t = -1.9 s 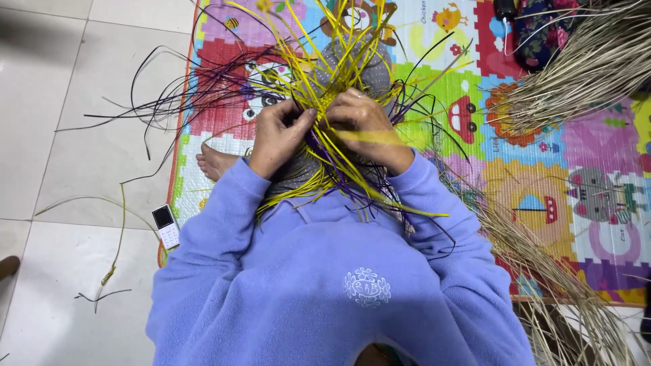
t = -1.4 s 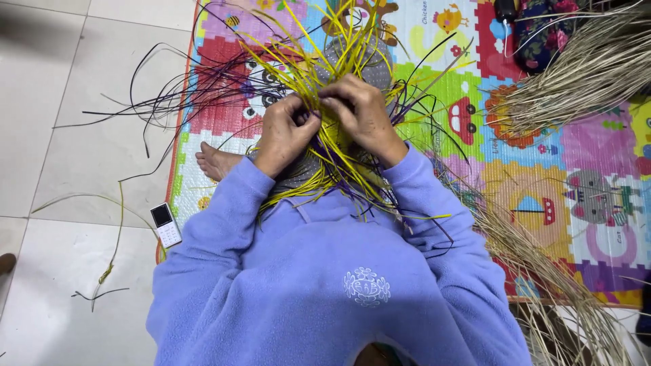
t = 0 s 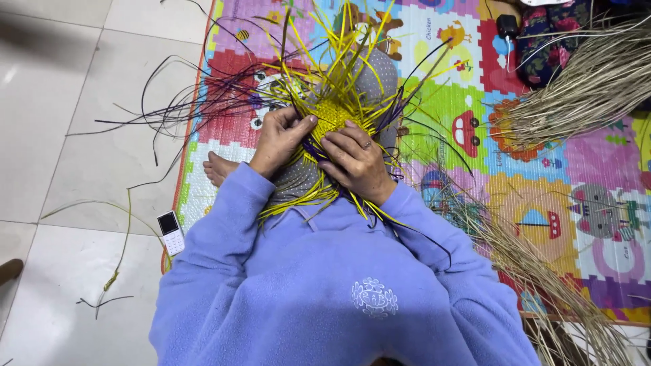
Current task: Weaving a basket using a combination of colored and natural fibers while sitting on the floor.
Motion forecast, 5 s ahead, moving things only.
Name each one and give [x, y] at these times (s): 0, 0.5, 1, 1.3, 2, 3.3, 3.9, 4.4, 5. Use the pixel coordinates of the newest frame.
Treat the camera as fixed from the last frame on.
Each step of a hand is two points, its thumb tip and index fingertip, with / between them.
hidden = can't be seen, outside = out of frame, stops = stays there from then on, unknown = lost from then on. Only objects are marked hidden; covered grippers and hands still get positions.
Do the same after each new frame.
dark purple fiber strand: [166, 176] [166, 176] [166, 176] [166, 176] [168, 162] [353, 212] [413, 142] [440, 137] [386, 153]
left hand: [313, 121]/[300, 134] [315, 119]/[303, 132] [314, 110]/[307, 141] [281, 106]/[282, 110] [210, 143]/[205, 127] [329, 211]/[330, 209] [281, 160]/[283, 158] [288, 152]/[286, 137] [377, 161]/[378, 158]
right hand: [317, 161]/[319, 140] [318, 159]/[318, 138] [325, 175]/[321, 149] [327, 176]/[323, 148] [397, 150]/[394, 133] [344, 211]/[339, 203] [479, 133]/[486, 135] [449, 137]/[450, 136] [385, 157]/[384, 152]

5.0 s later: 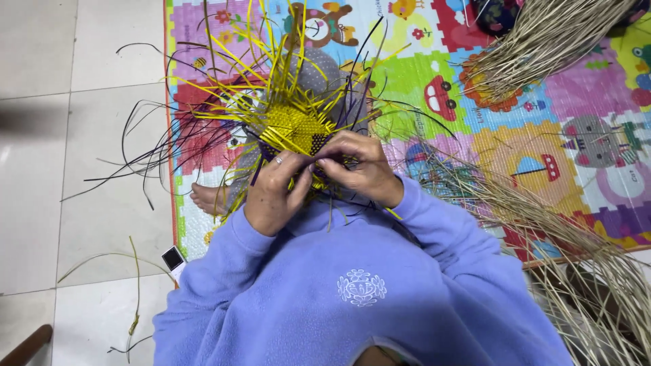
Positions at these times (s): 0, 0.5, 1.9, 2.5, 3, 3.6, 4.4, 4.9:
dark purple fiber strand: [313, 160] [322, 140] [273, 178] [290, 178] [333, 178] [273, 233] [190, 239] [190, 227]
left hand: [314, 168]/[315, 164] [291, 174]/[295, 173] [277, 186]/[280, 183] [222, 194]/[224, 191] [177, 191]/[180, 194] [279, 255]/[282, 232] [148, 192]/[176, 181] [137, 190]/[161, 175]
right hand: [320, 162]/[318, 157] [353, 105]/[352, 101] [288, 176]/[290, 176] [364, 146]/[364, 147] [389, 156]/[389, 161] [282, 236]/[293, 235] [278, 246]/[289, 243] [285, 242]/[294, 234]

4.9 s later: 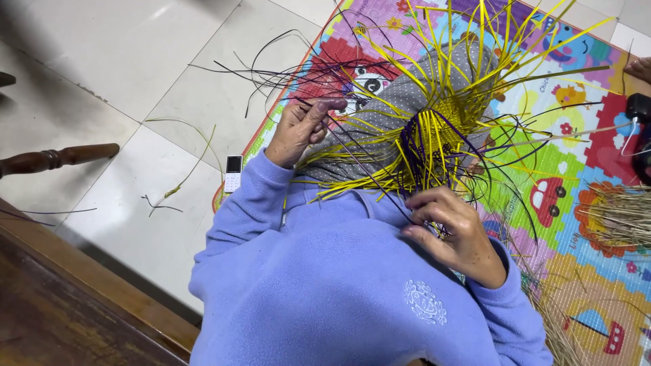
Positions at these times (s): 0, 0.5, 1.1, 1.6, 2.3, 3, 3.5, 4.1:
yellow and purple woven basket: [444, 127] [444, 127] [449, 135] [441, 130] [435, 134] [426, 133] [440, 138] [430, 133]
dark purple fiber strand: [364, 158] [400, 135] [383, 118] [425, 115] [431, 122] [425, 125] [460, 118] [381, 121]
left hand: [323, 103]/[341, 104] [323, 110]/[337, 108] [294, 108]/[305, 110] [362, 106]/[357, 83] [417, 127]/[409, 130] [414, 128]/[405, 129] [412, 127]/[398, 131] [411, 129]/[397, 132]
right hand: [404, 224]/[415, 223] [460, 165]/[462, 174] [461, 124]/[461, 120] [449, 119]/[455, 118] [442, 120]/[447, 123] [438, 118]/[442, 123] [519, 115]/[521, 116] [438, 133]/[433, 129]

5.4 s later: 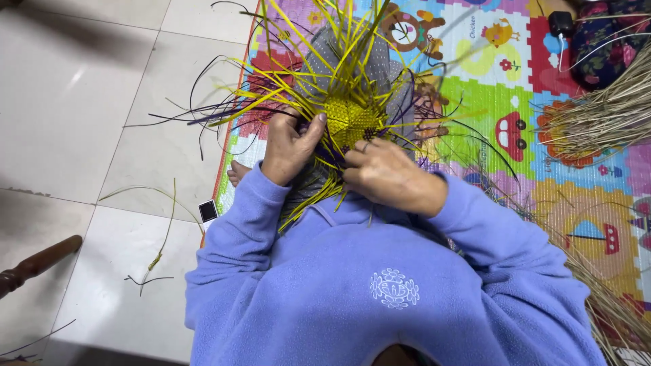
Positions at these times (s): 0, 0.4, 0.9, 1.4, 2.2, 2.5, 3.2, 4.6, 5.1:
yellow and purple woven basket: [346, 122] [334, 117] [334, 108] [326, 114] [336, 123] [346, 115] [331, 120] [332, 126] [337, 122]
dark purple fiber strand: [285, 112] hidden hidden hidden [327, 141] [326, 150] [284, 104] [302, 119] [303, 121]
left hand: [324, 120]/[314, 129] [317, 120]/[318, 122] [318, 116]/[319, 110] [299, 115]/[298, 104] [309, 126]/[298, 132] [320, 124]/[309, 133] [315, 113]/[317, 126] [326, 126]/[317, 131] [325, 126]/[308, 142]
right hand: [346, 175]/[352, 177] [316, 135]/[315, 131] [305, 134]/[302, 135] [321, 155]/[322, 149] [374, 158]/[366, 147] [308, 167]/[327, 155] [332, 126]/[334, 118] [329, 130]/[329, 121] [330, 138]/[338, 132]

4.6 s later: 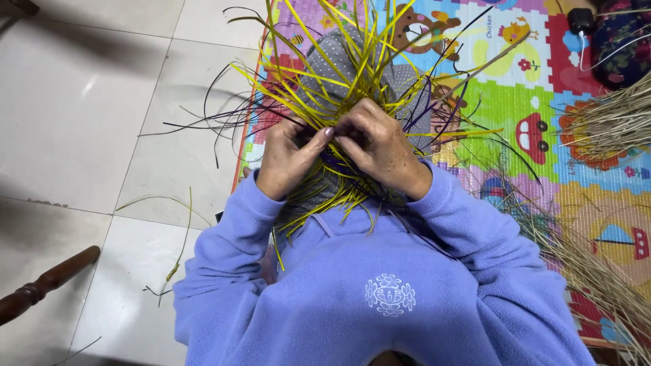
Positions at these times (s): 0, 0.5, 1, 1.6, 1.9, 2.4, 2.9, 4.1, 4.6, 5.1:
yellow and purple woven basket: [341, 132] [345, 129] [343, 126] [339, 138] [345, 137] [340, 138] [338, 135] [336, 135] [346, 129] [363, 130]
left hand: [334, 133]/[325, 138] [333, 133]/[316, 149] [326, 132]/[314, 144] [325, 137]/[317, 142] [326, 134]/[315, 140] [321, 134]/[314, 143] [327, 128]/[318, 137] [317, 140]/[317, 143] [319, 142]/[321, 143] [326, 143]/[326, 143]
right hand: [337, 137]/[338, 128] [338, 144]/[346, 138] [337, 152]/[338, 149] [335, 125]/[325, 115] [341, 114]/[327, 101] [332, 130]/[328, 125] [342, 134]/[341, 139] [344, 139]/[339, 121] [330, 131]/[331, 131] [328, 132]/[330, 134]

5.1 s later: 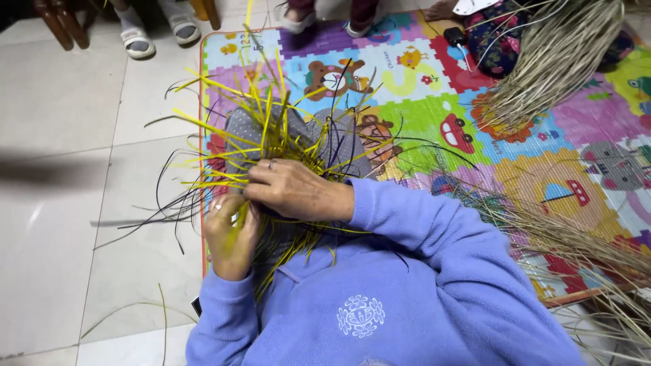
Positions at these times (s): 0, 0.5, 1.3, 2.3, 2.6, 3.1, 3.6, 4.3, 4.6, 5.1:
yellow and purple woven basket: [280, 181] [278, 178] [278, 175] [271, 181] [264, 179] [262, 185] [267, 184] [263, 193] [260, 199] [258, 192]
left hand: [253, 202]/[253, 202] [254, 198]/[256, 199] [249, 197]/[253, 195] [248, 202]/[248, 201] [246, 200]/[245, 197] [246, 201]/[245, 200] [247, 194]/[246, 209] [152, 202]/[168, 207] [187, 227]/[177, 229] [206, 214]/[204, 208]
right hand: [246, 193]/[249, 194] [257, 196]/[261, 200] [260, 192]/[259, 197] [257, 205]/[256, 200] [253, 209]/[250, 205] [250, 207]/[260, 196] [263, 226]/[277, 218] [285, 228]/[289, 209] [278, 232]/[286, 218] [264, 235]/[279, 226]

